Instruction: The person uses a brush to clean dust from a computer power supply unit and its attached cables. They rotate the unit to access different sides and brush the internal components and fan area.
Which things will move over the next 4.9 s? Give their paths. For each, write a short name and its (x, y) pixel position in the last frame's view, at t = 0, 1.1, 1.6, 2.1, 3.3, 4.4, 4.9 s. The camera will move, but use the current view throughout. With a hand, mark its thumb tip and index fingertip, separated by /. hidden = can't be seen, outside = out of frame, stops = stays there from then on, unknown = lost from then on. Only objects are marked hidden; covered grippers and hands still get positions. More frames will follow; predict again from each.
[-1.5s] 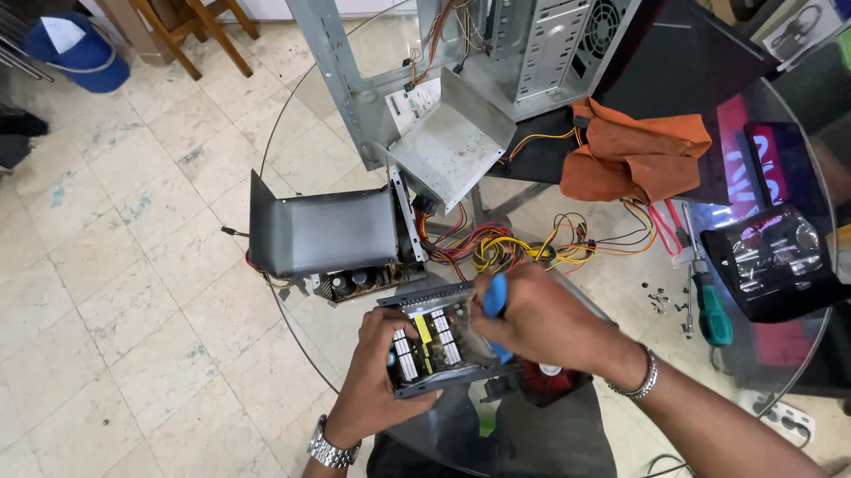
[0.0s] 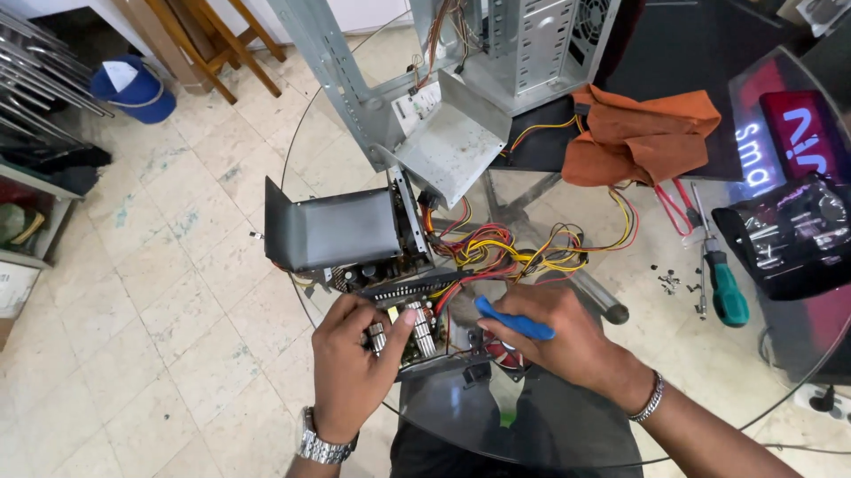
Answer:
blue-handled paintbrush: (495, 316) (582, 399) (559, 400) (592, 402) (529, 310) (518, 318) (522, 318)
open black power supply unit: (425, 329) (407, 335) (425, 339) (467, 345) (519, 354) (525, 356) (529, 356)
power supply circuit board: (410, 332) (390, 337) (408, 339) (455, 353) (505, 349) (513, 349) (516, 352)
red and black cooling fan: (508, 351) (508, 351) (530, 344) (545, 305) hidden hidden hidden
left hand: (410, 315)/(386, 333) (359, 386)/(378, 339) (385, 359)/(396, 336) (448, 389)/(434, 353) (512, 346)/(496, 319) (514, 352)/(484, 335) (518, 350)/(488, 334)
right hand: (483, 326)/(506, 323) (565, 407)/(542, 388) (542, 383)/(544, 360) (559, 384)/(568, 366) (520, 318)/(513, 302) (533, 320)/(534, 314) (533, 320)/(536, 313)

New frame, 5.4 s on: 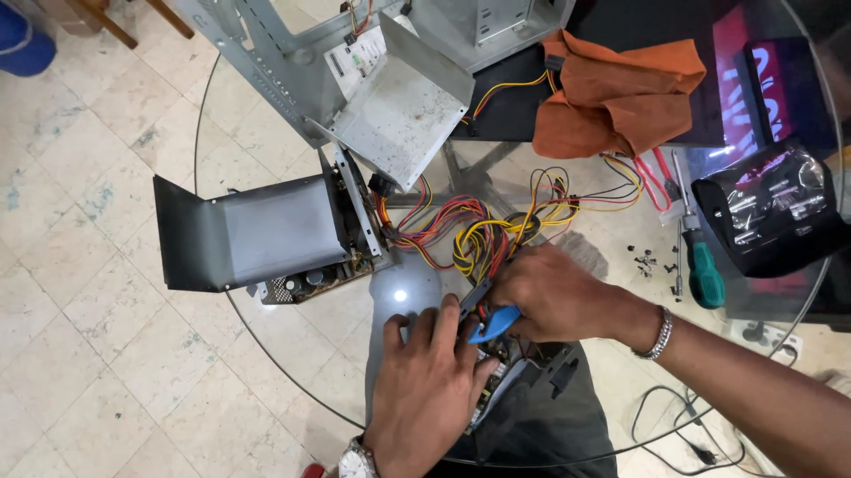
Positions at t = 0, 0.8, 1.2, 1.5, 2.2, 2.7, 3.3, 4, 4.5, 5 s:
blue-handled paintbrush: (500, 320) (503, 324) (501, 328) (502, 326) (514, 313) (510, 324) (495, 317) (522, 341) (495, 343) (543, 358)
open black power supply unit: (505, 369) (509, 375) (510, 376) (509, 374) (495, 369) (496, 369) (489, 373) (460, 375) (448, 366) (411, 357)
power supply circuit board: (495, 365) (497, 372) (496, 374) (496, 372) (483, 358) (494, 354) (494, 359) (464, 369) (446, 361) (398, 346)
red and black cooling fan: (535, 368) (535, 368) (535, 368) (535, 368) (535, 368) (535, 368) (535, 368) (535, 368) (535, 368) (500, 366)
left hand: (495, 363)/(464, 332) (498, 366)/(472, 322) (499, 366)/(469, 329) (499, 367)/(472, 327) (484, 373)/(478, 324) (491, 351)/(478, 336) (492, 330)/(495, 312) (480, 341)/(491, 333) (456, 344)/(439, 331) (378, 352)/(347, 340)
right hand: (509, 323)/(517, 316) (504, 304)/(507, 308) (504, 304)/(507, 308) (506, 305)/(514, 307) (540, 314)/(522, 317) (508, 323)/(529, 327) (502, 324)/(506, 313) (524, 329)/(512, 335) (495, 336)/(509, 340) (507, 343)/(499, 323)

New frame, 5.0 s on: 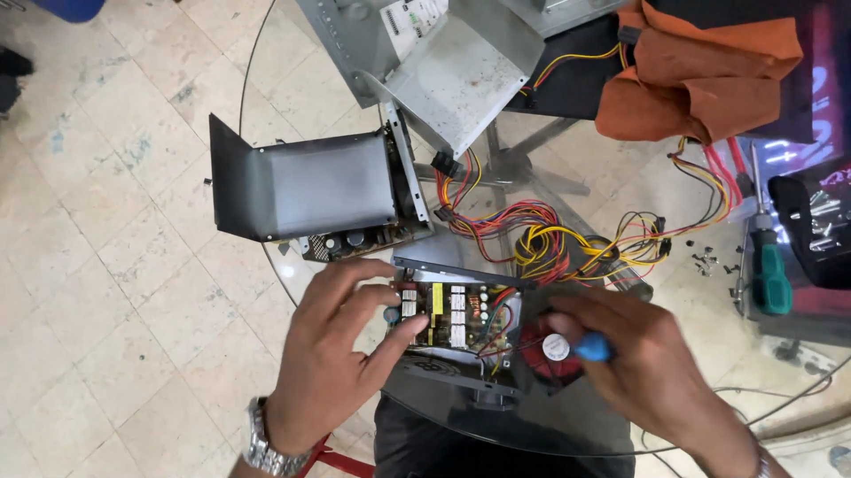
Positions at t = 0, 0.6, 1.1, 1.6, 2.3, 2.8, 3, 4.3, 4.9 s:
blue-handled paintbrush: (593, 347) (542, 426) (623, 388) (650, 346) (587, 469) outside outside outside outside
open black power supply unit: (455, 329) (436, 332) (471, 356) (521, 361) (537, 389) (513, 397) (532, 410) stops
power supply circuit board: (445, 316) (428, 318) (464, 348) (501, 361) (515, 373) (522, 372) (546, 351) (571, 343) (593, 332)
red and black cooling fan: (553, 348) (548, 339) (589, 331) (609, 291) (640, 286) stops
left hand: (424, 320)/(393, 303) (399, 351)/(390, 308) (404, 356)/(429, 351) (472, 373)/(447, 374) (498, 387)/(505, 382) (539, 350)/(517, 352) (561, 324)/(539, 321) (598, 309)/(542, 273) (609, 281)/(557, 255)
right hand: (555, 327)/(547, 306) (500, 412)/(498, 382) (588, 390)/(560, 373) (637, 344)/(584, 339) (579, 429)/(552, 423) (583, 443)/(567, 414) outside/(662, 466) outside outside

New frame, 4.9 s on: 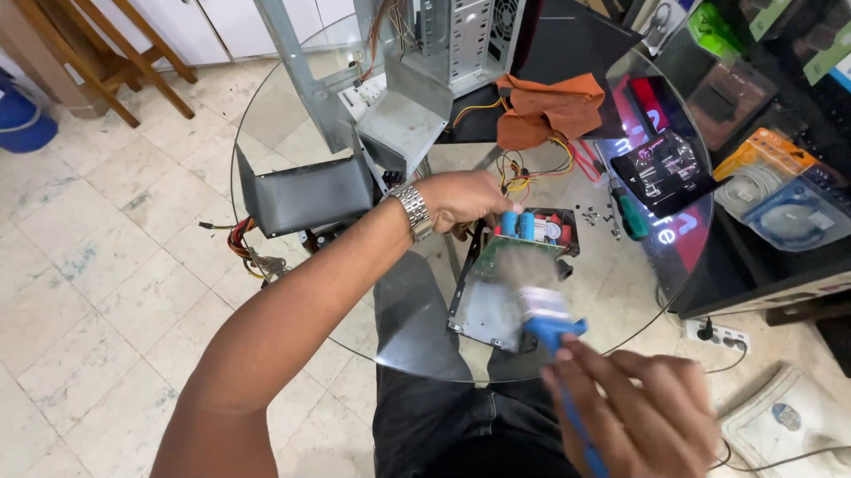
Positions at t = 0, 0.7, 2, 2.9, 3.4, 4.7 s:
blue-handled paintbrush: (553, 335) (512, 304) (496, 321) (558, 325) (464, 340) (442, 336)
power supply circuit board: (525, 246) (525, 234) (513, 226) (505, 237) stops
left hand: (525, 208)/(488, 196) (520, 190)/(508, 204) (523, 180)/(504, 192) (503, 183)/(482, 201) (514, 192)/(487, 200) (522, 191)/(485, 174)
right hand: (544, 362)/(561, 354) (542, 347)/(507, 314) (507, 350)/(502, 312) (535, 315)/(549, 353) (453, 332)/(465, 338) (428, 356)/(424, 333)

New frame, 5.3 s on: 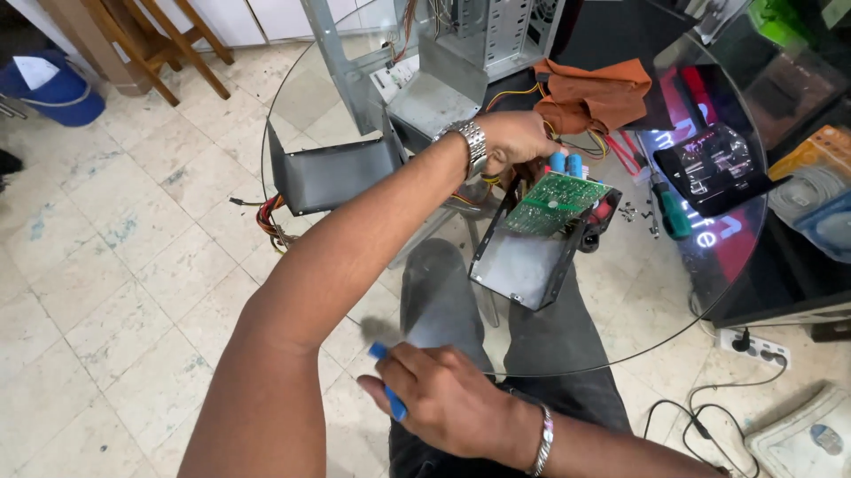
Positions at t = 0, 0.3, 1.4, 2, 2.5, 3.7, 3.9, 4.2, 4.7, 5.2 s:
blue-handled paintbrush: (386, 365) (373, 351) (466, 232) (595, 373) (725, 262) (652, 45) (551, 70) (512, 77) (495, 88) (571, 131)
open black power supply unit: (523, 256) (523, 256) (523, 256) (523, 256) (547, 245) (537, 266) stops
power supply circuit board: (558, 200) (556, 200) (586, 196) (536, 232) (528, 259) (518, 262) stops
bundle of multicolored cables: (549, 143) (549, 143) (549, 143) (549, 143) (549, 143) (547, 147) (539, 147) (516, 146) (518, 155) (520, 144)
left hand: (572, 150)/(534, 138) (568, 151)/(531, 139) (599, 150)/(564, 155) (551, 201)/(533, 217) (518, 267)/(504, 273) (488, 171)/(507, 131) (487, 156)/(499, 132) (478, 134)/(491, 116) (474, 140)/(489, 118) (493, 207)/(477, 197)
right hand: (373, 366)/(390, 357) (352, 372)/(376, 359) (412, 241)/(421, 240) (648, 419)/(625, 407) (802, 284)/(760, 280) (674, 53)/(648, 57) (538, 86)/(547, 89) (505, 74)/(511, 93) (469, 113)/(478, 127) (557, 115)/(588, 145)

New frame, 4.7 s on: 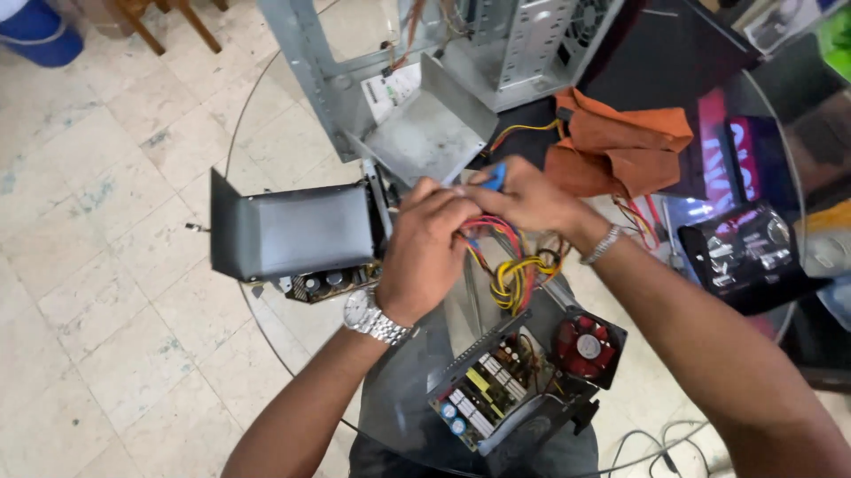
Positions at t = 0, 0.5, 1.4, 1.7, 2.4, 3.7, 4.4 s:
blue-handled paintbrush: (492, 179) (578, 260) (416, 336) (366, 351) (681, 351) (665, 376) (676, 361)
open black power supply unit: (505, 392) (505, 392) (505, 392) (505, 392) (505, 392) (474, 375) (477, 379)
power supply circuit board: (485, 392) (485, 392) (485, 392) (485, 392) (485, 392) (457, 363) (454, 368)
red and black cooling fan: (588, 347) (588, 347) (588, 347) (588, 347) (588, 347) (588, 347) (545, 340)
left hand: (462, 232)/(481, 215) (473, 342)/(458, 310) (298, 354)/(311, 347) (100, 456)/(109, 435) outside/(429, 424) (434, 403)/(408, 358) (436, 404)/(411, 349)
right hand: (461, 190)/(471, 207) (565, 218)/(598, 258) (434, 323)/(443, 335) (383, 338)/(405, 343) (773, 358)/(718, 334) (692, 362)/(696, 370) (554, 393)/(562, 341)

